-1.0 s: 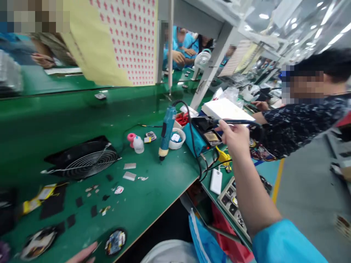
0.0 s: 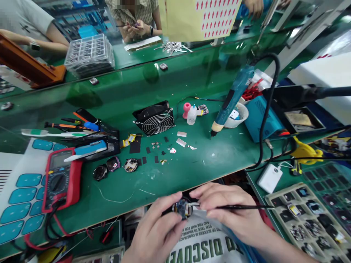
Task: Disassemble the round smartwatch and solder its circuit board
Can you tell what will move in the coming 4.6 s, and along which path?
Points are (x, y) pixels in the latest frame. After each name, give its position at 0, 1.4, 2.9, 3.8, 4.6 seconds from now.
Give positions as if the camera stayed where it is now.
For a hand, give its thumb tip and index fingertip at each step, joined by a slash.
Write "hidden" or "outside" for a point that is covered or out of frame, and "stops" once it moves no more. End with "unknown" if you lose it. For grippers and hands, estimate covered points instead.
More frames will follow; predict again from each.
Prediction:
round smartwatch with exposed circuit board: (183, 209) (179, 193) (180, 184) (179, 184) (176, 184)
black tweezers: (233, 207) (212, 191) (204, 188) (205, 190) (208, 183)
left hand: (178, 219)/(180, 218) (180, 201)/(173, 209) (177, 192)/(181, 184) (177, 193)/(182, 184) (176, 193)/(181, 187)
right hand: (207, 218)/(199, 211) (197, 196)/(195, 197) (190, 190)/(188, 193) (191, 191)/(187, 195) (192, 188)/(191, 190)

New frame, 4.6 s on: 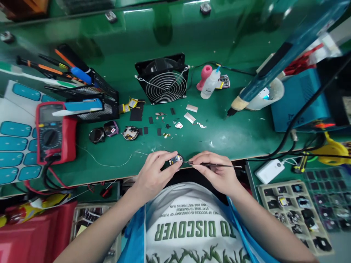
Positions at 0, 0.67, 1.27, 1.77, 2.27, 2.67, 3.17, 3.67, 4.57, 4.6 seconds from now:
black tweezers: (214, 164) (205, 167) (207, 136) (218, 145) (216, 139) (229, 147) (207, 166) stops
thin solder wire: (111, 166) (111, 166) (108, 181) (63, 188) stops
left hand: (175, 168)/(181, 163) (174, 169)/(172, 171) (138, 172)/(145, 171) (128, 175)/(131, 168) (174, 167)/(179, 162) (176, 166)/(174, 165) (176, 167)/(168, 171) (175, 167)/(168, 171) unknown
right hand: (193, 166)/(192, 168) (189, 167)/(186, 169) (195, 153)/(203, 149) (176, 170)/(178, 166) (216, 140)/(220, 147) (207, 151)/(208, 153) (191, 166)/(184, 169) (190, 165)/(185, 166) stops

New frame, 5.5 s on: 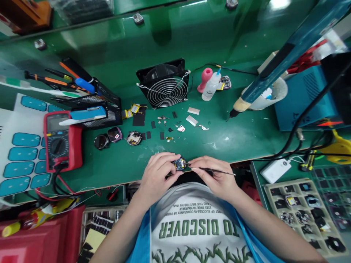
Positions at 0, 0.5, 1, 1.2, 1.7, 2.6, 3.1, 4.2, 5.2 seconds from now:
round smartwatch with exposed circuit board: (180, 164) (178, 165) (179, 166) (184, 179) (195, 195) (185, 165) stops
black tweezers: (211, 170) (227, 142) (217, 144) (217, 144) (217, 144) (218, 138) (225, 141) (216, 179) (214, 159)
left hand: (180, 170)/(173, 175) (168, 175)/(155, 181) (180, 172)/(179, 161) (186, 186)/(184, 173) (197, 201)/(190, 219) (184, 171)/(184, 170) (185, 171)/(184, 170) (188, 171)/(189, 164) (187, 170)/(189, 164)
right hand: (194, 169)/(190, 172) (214, 146)/(222, 157) (190, 164)/(191, 163) (187, 179)/(185, 166) (199, 199)/(193, 185) (222, 139)/(226, 145) (229, 143)/(232, 149) (198, 172)/(192, 170) (197, 159)/(194, 160)

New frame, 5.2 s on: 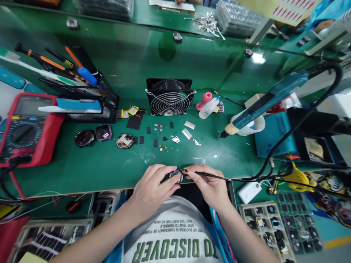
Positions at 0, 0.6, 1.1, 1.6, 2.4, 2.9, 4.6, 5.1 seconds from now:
black tweezers: (206, 175) (206, 178) (207, 179) (207, 178) (209, 174) (221, 155) (226, 157) (226, 157)
right hand: (190, 172)/(186, 173) (190, 174)/(185, 176) (190, 175)/(186, 177) (189, 174)/(186, 176) (193, 171)/(191, 172) (219, 157)/(228, 162) (235, 164)/(219, 164) unknown

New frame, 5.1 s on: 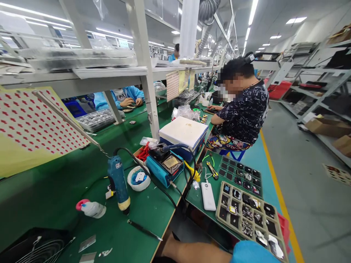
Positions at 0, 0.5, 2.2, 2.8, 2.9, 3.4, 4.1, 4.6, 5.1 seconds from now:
black tweezers: (145, 230) (145, 230) (145, 230) (147, 239) (148, 231) (144, 233) outside outside outside

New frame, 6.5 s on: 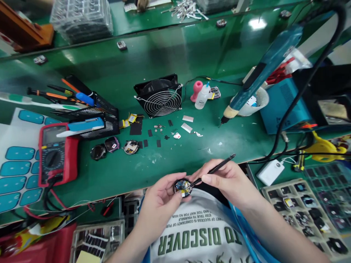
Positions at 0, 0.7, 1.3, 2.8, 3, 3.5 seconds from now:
black tweezers: (214, 169) (213, 170) (227, 182) (227, 188) (226, 185) (221, 178)
left hand: (188, 191)/(186, 177) (192, 193)/(193, 180) (186, 187)/(187, 179) (185, 190)/(192, 177) (185, 189)/(192, 177) (188, 190)/(193, 180)
right hand: (202, 178)/(201, 178) (203, 178)/(202, 178) (215, 186)/(214, 183) (209, 192)/(207, 191) (211, 191)/(209, 191) (211, 182)/(209, 181)

